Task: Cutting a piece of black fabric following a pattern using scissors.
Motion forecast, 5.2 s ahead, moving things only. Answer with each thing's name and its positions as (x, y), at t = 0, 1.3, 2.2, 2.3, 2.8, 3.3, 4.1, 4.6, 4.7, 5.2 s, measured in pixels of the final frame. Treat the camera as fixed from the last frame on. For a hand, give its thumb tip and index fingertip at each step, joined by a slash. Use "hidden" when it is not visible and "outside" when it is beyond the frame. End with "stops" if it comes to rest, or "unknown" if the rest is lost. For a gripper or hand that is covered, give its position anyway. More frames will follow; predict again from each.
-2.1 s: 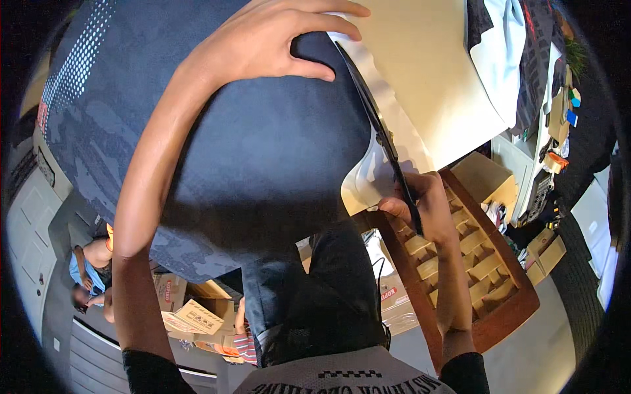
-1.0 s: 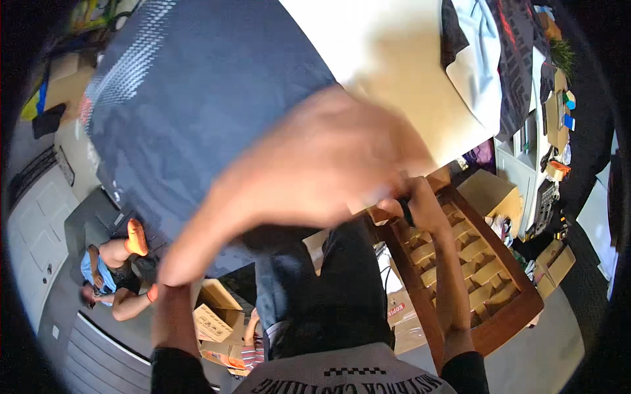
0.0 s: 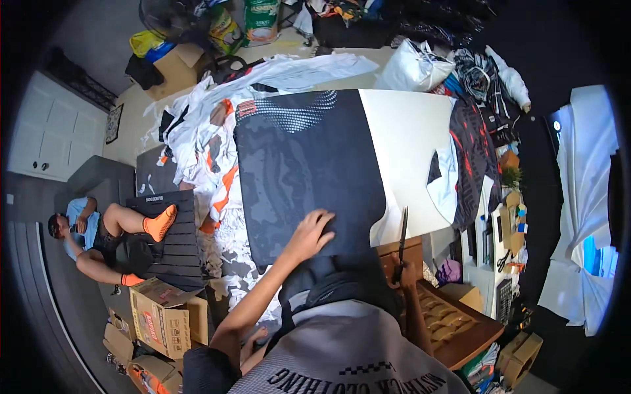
large black scissors: (401, 248) (402, 211) (399, 217) (393, 219) (396, 228) (387, 251) (378, 234) stops
left hand: (335, 239)/(335, 219) (290, 267)/(288, 264) (289, 278)/(288, 274) (289, 278)/(288, 275) (288, 283)/(288, 282) (284, 279)/(285, 277) (270, 291)/(273, 288) stops
right hand: (396, 257)/(395, 273) (393, 231)/(400, 237) (395, 233)/(403, 232) (392, 236)/(396, 235) (391, 248)/(393, 249) (385, 268)/(388, 273) (374, 247)/(374, 257) stops

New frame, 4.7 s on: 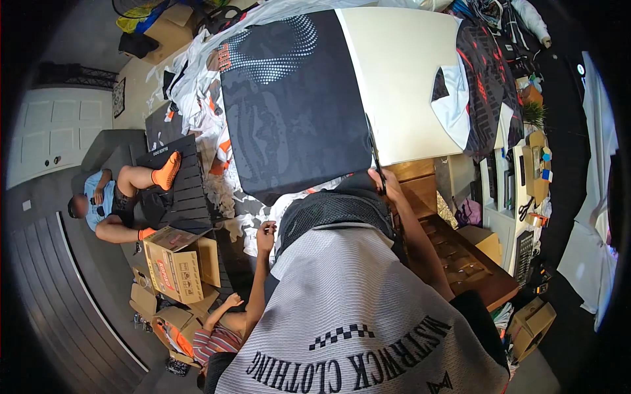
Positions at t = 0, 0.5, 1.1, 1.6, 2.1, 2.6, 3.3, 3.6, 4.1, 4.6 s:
large black scissors: (376, 156) (376, 157) (375, 158) (374, 158) (374, 158) (375, 158) (372, 146) stops
right hand: (370, 171)/(374, 182) (369, 173)/(373, 185) (367, 176)/(370, 185) (366, 175)/(371, 185) (367, 176)/(373, 187) (367, 175)/(374, 187) (366, 161)/(374, 177) stops

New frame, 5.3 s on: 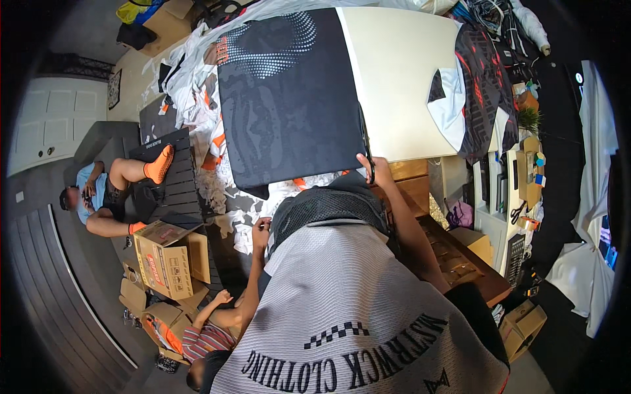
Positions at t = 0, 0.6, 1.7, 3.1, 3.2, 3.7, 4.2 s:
large black scissors: (367, 141) (366, 128) (366, 126) (364, 119) (363, 116) stops
right hand: (359, 156)/(368, 173) (359, 141)/(368, 159) (358, 138)/(367, 158) (357, 131)/(365, 149) (356, 128)/(364, 146) stops

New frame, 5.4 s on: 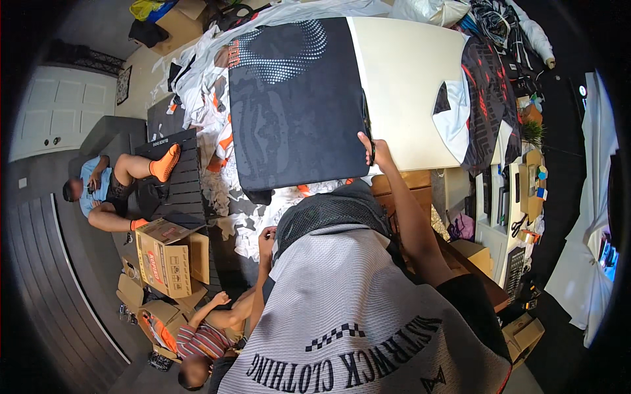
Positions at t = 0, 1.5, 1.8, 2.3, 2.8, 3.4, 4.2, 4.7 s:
large black scissors: (368, 124) (367, 110) (367, 110) (366, 111) (367, 111) (367, 111) (366, 108) (365, 100)
right hand: (360, 135)/(368, 154) (360, 120)/(367, 139) (361, 120)/(367, 139) (360, 120)/(366, 139) (362, 121)/(367, 140) (361, 120)/(367, 139) (360, 118)/(366, 138) (358, 108)/(366, 128)

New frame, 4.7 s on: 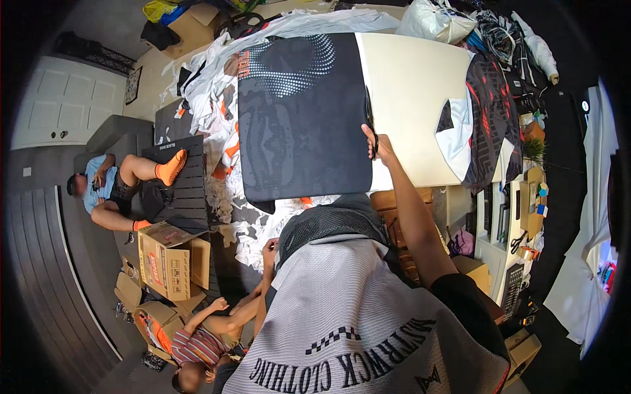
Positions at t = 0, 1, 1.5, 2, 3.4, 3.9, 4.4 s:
large black scissors: (371, 117) (374, 119) (371, 118) hidden (391, 141) (385, 141) (398, 181)

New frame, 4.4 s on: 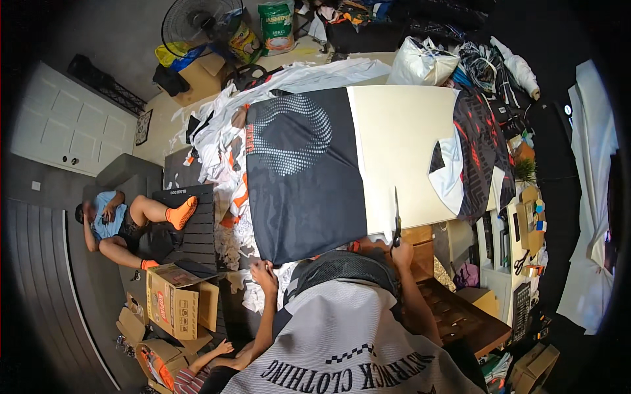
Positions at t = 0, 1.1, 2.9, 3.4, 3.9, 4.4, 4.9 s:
large black scissors: (397, 223) (367, 240) (360, 219) stops
left hand: (269, 267)/(265, 263) (272, 252)/(273, 246) (278, 241)/(260, 226) unknown
right hand: (393, 244)/(396, 245) (362, 256)/(363, 265) (352, 237)/(358, 251) stops

